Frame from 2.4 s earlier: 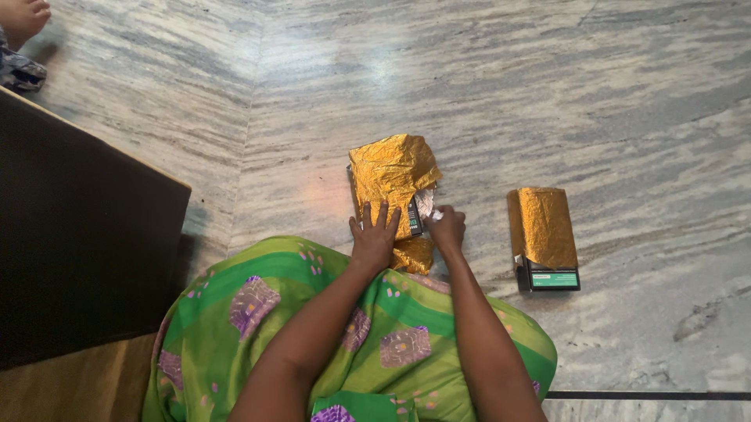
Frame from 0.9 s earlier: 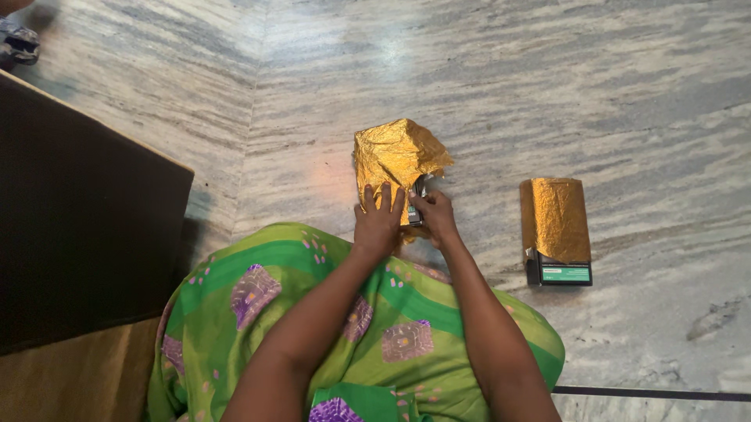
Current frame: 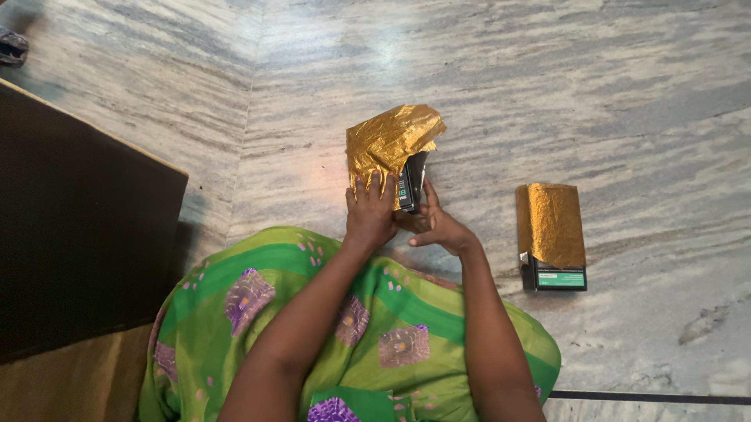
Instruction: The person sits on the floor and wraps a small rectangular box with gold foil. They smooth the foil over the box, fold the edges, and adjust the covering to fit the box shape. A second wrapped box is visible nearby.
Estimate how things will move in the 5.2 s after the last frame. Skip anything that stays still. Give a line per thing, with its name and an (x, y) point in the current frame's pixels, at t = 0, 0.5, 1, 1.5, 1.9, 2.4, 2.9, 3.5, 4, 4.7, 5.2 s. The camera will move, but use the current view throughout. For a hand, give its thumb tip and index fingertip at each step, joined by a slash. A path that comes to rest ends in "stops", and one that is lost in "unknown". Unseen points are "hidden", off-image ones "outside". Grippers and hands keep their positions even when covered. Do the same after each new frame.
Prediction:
black and teal box: (392, 178) (393, 178) (395, 183) (399, 186) (400, 195) (416, 190) (422, 183) (416, 180) (412, 183) (424, 191) (429, 196)
large gold foil sheet: (390, 145) (393, 151) (397, 152) (400, 160) (409, 173) (422, 178) (435, 170) (429, 168) (442, 169) (429, 182) (434, 186)
small gold foil piece: (421, 188) (422, 198) (430, 202) hidden hidden hidden hidden hidden (446, 217) hidden hidden
left hand: (391, 216)/(390, 173) (392, 220)/(393, 179) (401, 224)/(397, 184) (410, 228)/(402, 187) (412, 240)/(408, 202) (386, 196)/(341, 189) (386, 162)/(414, 192) (408, 178)/(400, 179) (413, 187)/(390, 181) (420, 194)/(406, 186) (421, 197)/(413, 186)
right hand: (411, 241)/(426, 176) (421, 205)/(419, 190) (417, 205)/(410, 202) (441, 184)/(407, 191) (427, 190)/(412, 188) (432, 203)/(425, 177) (449, 198)/(441, 173) (447, 189)/(441, 178) (496, 179)/(513, 170) (459, 178)/(448, 171) (470, 179)/(453, 171)

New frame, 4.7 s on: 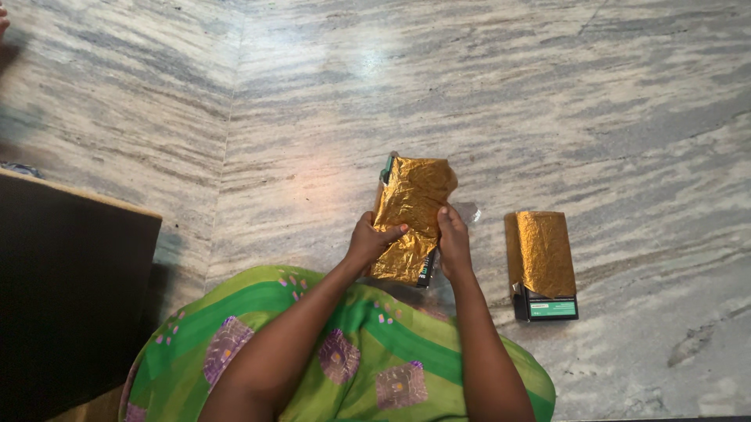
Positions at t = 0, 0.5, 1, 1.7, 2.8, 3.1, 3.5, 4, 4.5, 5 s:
black and teal box: (410, 223) (415, 226) (414, 238) (412, 244) (407, 221) (407, 217) (404, 215) (396, 219) (397, 226) (398, 225)
large gold foil sheet: (414, 213) (419, 217) (424, 230) (427, 239) (427, 212) (435, 203) (432, 203) (410, 207) (405, 217) (421, 215)
left hand: (405, 227)/(391, 217) (407, 230)/(399, 217) (412, 243)/(392, 228) (412, 261)/(394, 228) (403, 231)/(393, 212) (398, 223)/(392, 206) (396, 221)/(384, 208) (396, 226)/(371, 219) stops
right hand: (444, 209)/(433, 201) (455, 208)/(437, 200) (473, 201)/(477, 196) (468, 210)/(468, 211) (507, 217)/(515, 210) (511, 214)/(486, 213) (515, 208)/(513, 193) (402, 243)/(405, 238) (437, 215)/(462, 200) (459, 213)/(466, 205)

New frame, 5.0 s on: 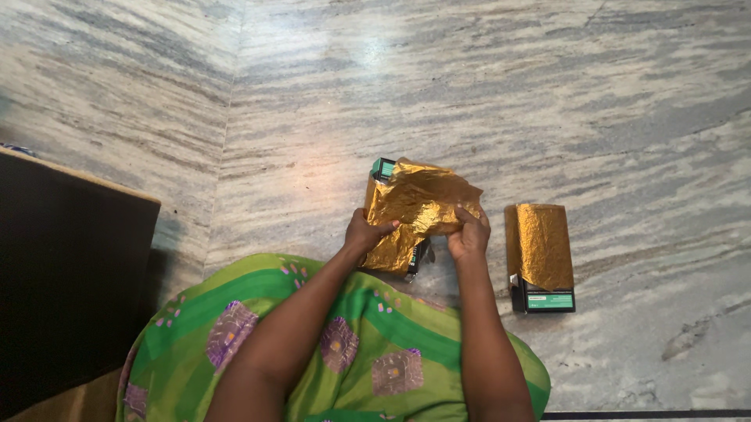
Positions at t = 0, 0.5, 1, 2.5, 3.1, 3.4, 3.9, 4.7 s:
black and teal box: (397, 218) (414, 221) (403, 221) (411, 218) (409, 229) (406, 231) stops
large gold foil sheet: (420, 209) (434, 231) (426, 255) (438, 253) (419, 234) (411, 240) (431, 232) (477, 243)
small gold foil piece: hidden hidden hidden (347, 222) (347, 222) (347, 222) (347, 222) (391, 225)
left hand: (397, 223)/(374, 214) (403, 230)/(400, 219) (395, 235)/(382, 228) (408, 224)/(413, 216) (396, 197)/(397, 200) (408, 209)/(405, 219) (396, 226)/(391, 222) (383, 195)/(378, 186)
right hand: (458, 207)/(465, 199) (463, 210)/(475, 207) (453, 229)/(458, 200) (469, 232)/(463, 231) (453, 222)/(467, 212) (424, 222)/(448, 205) (460, 210)/(467, 210) (516, 208)/(515, 207)

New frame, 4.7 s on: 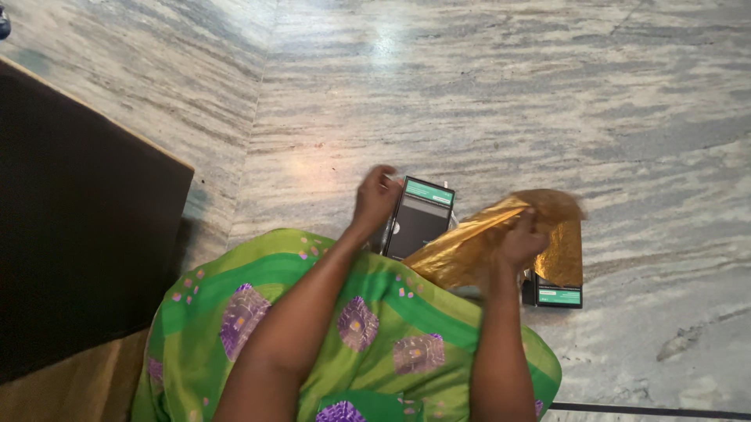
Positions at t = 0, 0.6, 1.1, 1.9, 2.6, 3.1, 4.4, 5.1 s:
black and teal box: (419, 223) (417, 218) (415, 222) (416, 228) (416, 224) (416, 223) (414, 207) (417, 217)
large gold foil sheet: (487, 237) (589, 346) outside outside (530, 361) (510, 326) (504, 340) (556, 294)
small gold foil piece: (404, 212) (432, 216) (448, 229) (451, 241) (429, 227) (431, 221) (447, 213) (451, 235)
left hand: (401, 181)/(395, 172) (412, 246)/(381, 220) (404, 234)/(384, 224) (385, 225)/(371, 211) (396, 276)/(377, 235) (397, 245)/(376, 243) (402, 248)/(373, 225) (398, 235)/(375, 204)
right hand: (530, 206)/(529, 205) (593, 255)/(597, 247) (693, 404)/(693, 392) (448, 299)/(454, 276) (449, 258)/(458, 279) (440, 252)/(443, 254) (443, 247)/(448, 249) (479, 268)/(484, 266)

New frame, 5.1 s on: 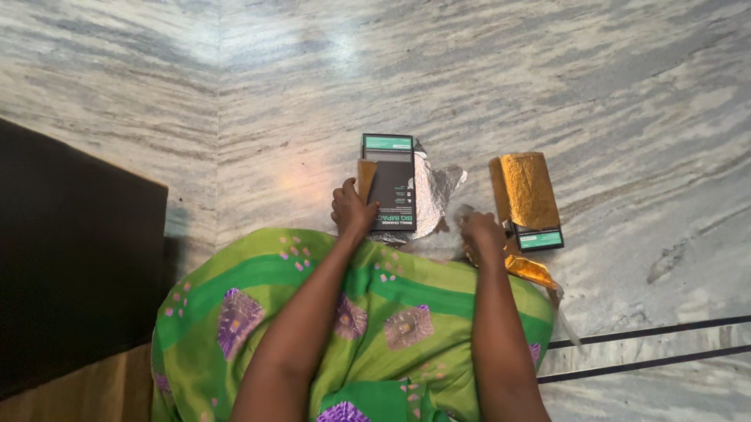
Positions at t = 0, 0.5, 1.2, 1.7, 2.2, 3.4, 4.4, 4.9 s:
large gold foil sheet: (526, 270) (526, 270) (526, 270) (526, 270) (526, 270) (526, 270) (526, 270) (452, 209)
small gold foil piece: (427, 195) (429, 196) (428, 191) (421, 191) (397, 180) (392, 181) (387, 174) (395, 185)
left hand: (377, 205)/(350, 180) (379, 194)/(378, 187) (387, 197)/(385, 186) (390, 200)/(386, 185) (392, 201)/(387, 183) (388, 196)/(372, 166) (377, 196)/(381, 172) (376, 195)/(383, 177)
right hand: (460, 221)/(467, 219) (450, 201)/(459, 199) (453, 175)/(454, 173) (479, 209)/(490, 219) (414, 214)/(411, 185) (409, 206)/(398, 193) (407, 212)/(390, 184) (451, 174)/(449, 166)

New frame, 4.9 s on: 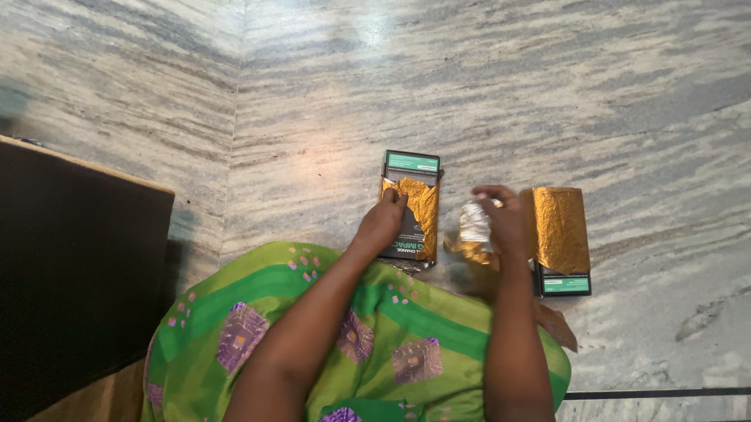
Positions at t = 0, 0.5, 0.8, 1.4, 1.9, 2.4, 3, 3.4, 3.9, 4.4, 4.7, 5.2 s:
large gold foil sheet: (483, 252) (482, 244) (465, 231) (436, 246) (441, 247) (480, 237) (471, 227) (418, 187) (407, 173) (406, 178) (396, 173) (398, 182)
small gold foil piece: (418, 204) (417, 203) (414, 192) (414, 198) (413, 197) (415, 195) (411, 191) (406, 191) hidden hidden hidden hidden
left hand: (396, 213)/(405, 194) (410, 214)/(406, 194) (414, 234)/(407, 198) (405, 207)/(406, 202) (398, 210)/(406, 189) (415, 219)/(406, 192) (402, 211)/(407, 193) (397, 206)/(401, 207) (391, 206)/(398, 206) (365, 206)/(356, 192) (411, 206)/(418, 160) (394, 216)/(404, 162)
right hand: (480, 201)/(478, 191) (455, 204)/(460, 184) (421, 228)/(409, 191) (434, 214)/(438, 184) (451, 232)/(454, 233) (485, 192)/(489, 188) (501, 183)/(505, 174) (437, 143)/(436, 137) (414, 142)/(421, 142) (399, 158)/(404, 146) (390, 160)/(396, 143) (408, 170)/(407, 149)

